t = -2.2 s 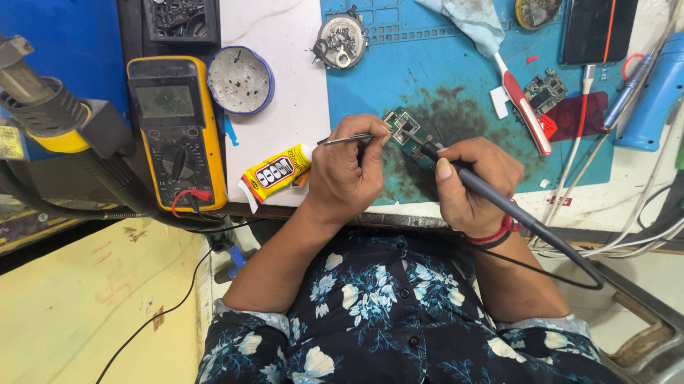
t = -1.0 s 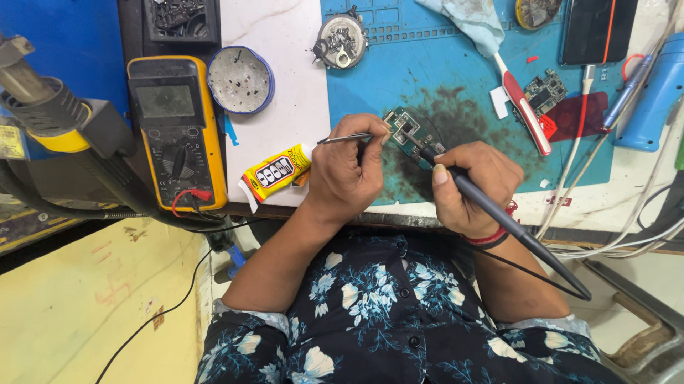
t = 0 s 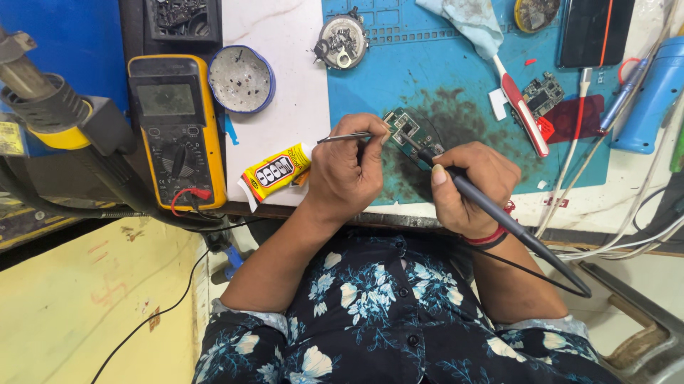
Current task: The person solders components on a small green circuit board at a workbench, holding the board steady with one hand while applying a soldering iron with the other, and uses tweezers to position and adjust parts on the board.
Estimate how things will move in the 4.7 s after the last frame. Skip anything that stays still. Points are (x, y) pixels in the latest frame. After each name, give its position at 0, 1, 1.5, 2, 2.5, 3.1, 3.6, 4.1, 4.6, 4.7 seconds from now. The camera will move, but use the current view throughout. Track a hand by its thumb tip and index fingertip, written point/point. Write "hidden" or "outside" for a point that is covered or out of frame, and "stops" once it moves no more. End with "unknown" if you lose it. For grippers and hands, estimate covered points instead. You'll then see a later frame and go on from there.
grey soldering iron: (469, 190) (472, 169) (441, 155) (456, 157) (485, 178) (481, 180) (480, 183) stops
right hand: (435, 164)/(443, 162) (444, 145)/(464, 128) (417, 150)/(435, 118) (431, 148)/(464, 122) (440, 150)/(444, 144) (437, 149)/(441, 148) (437, 153)/(441, 152) stops

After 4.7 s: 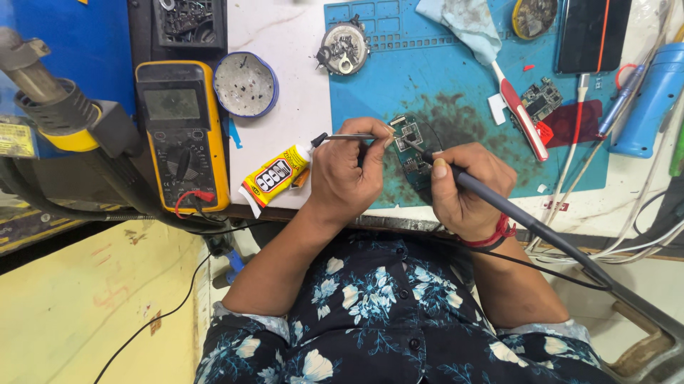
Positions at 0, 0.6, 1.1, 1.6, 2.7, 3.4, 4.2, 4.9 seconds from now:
grey soldering iron: (478, 189) (436, 171) (466, 175) (472, 191) (470, 189) (469, 190) stops
right hand: (439, 158)/(443, 159) (406, 170)/(424, 137) (435, 153)/(449, 138) (430, 161)/(436, 157) stops

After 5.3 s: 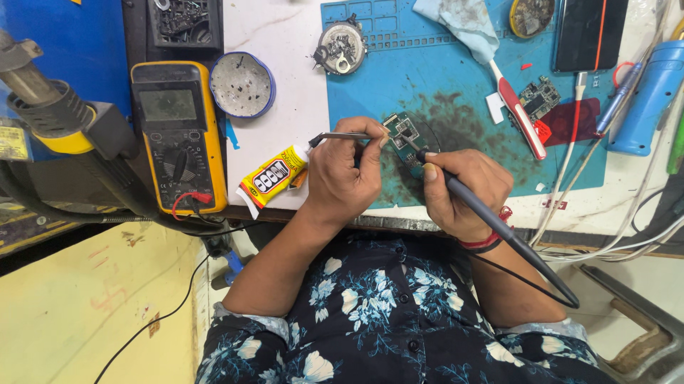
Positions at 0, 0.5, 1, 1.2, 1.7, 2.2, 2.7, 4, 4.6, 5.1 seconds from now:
grey soldering iron: (465, 194) (467, 192) (466, 195) (468, 194) (468, 193) (468, 195) (432, 165) (486, 180) (474, 181) (472, 183)
right hand: (427, 162)/(434, 160) (428, 161)/(435, 159) (426, 163)/(434, 161) (429, 162)/(436, 159) (429, 160)/(436, 158) (429, 162)/(435, 160) (406, 163)/(423, 128) (439, 155)/(448, 145) (423, 157)/(432, 149) (423, 158)/(430, 152)

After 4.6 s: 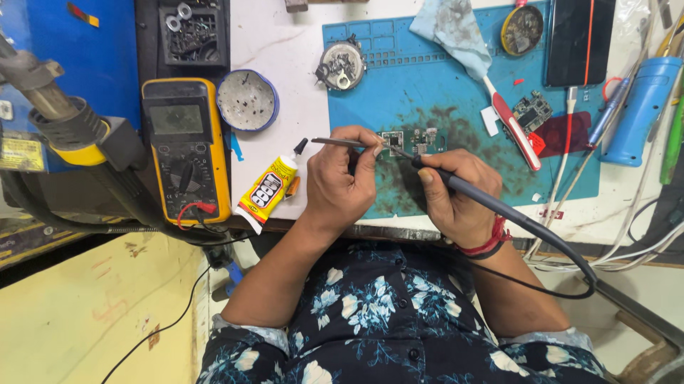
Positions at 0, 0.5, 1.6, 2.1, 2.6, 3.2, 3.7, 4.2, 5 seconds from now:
grey soldering iron: (470, 191) (469, 193) (429, 176) (473, 189) (469, 194) (467, 193) (467, 199) stops
right hand: (420, 168)/(429, 160) (421, 169)/(428, 163) (410, 161)/(419, 134) (432, 163)/(441, 152) (426, 166)/(432, 165) (426, 164)/(432, 163) (425, 173)/(434, 169) stops

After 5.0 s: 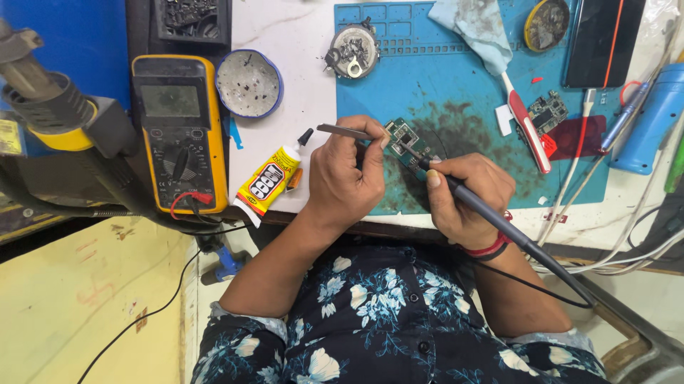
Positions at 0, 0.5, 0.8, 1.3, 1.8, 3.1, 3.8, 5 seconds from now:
grey soldering iron: (471, 201) (476, 193) (468, 188) (468, 194) (479, 187) (471, 200) stops
metal tweezers: (353, 133) (341, 108) (319, 121) (222, 93) (294, 143) (343, 141) stops
yellow glue tube: (267, 181) (267, 181) (247, 164) (252, 165) stops
left hand: (382, 138)/(374, 129) (374, 120)/(363, 110) (350, 120)/(341, 105) (250, 86)/(246, 82) (338, 136)/(330, 130) (377, 140)/(367, 133) stops
right hand: (431, 169)/(439, 166) (442, 164)/(450, 158) (435, 163)/(445, 156) (432, 166)/(443, 159) (442, 166)/(456, 150) (430, 170)/(437, 166) stops

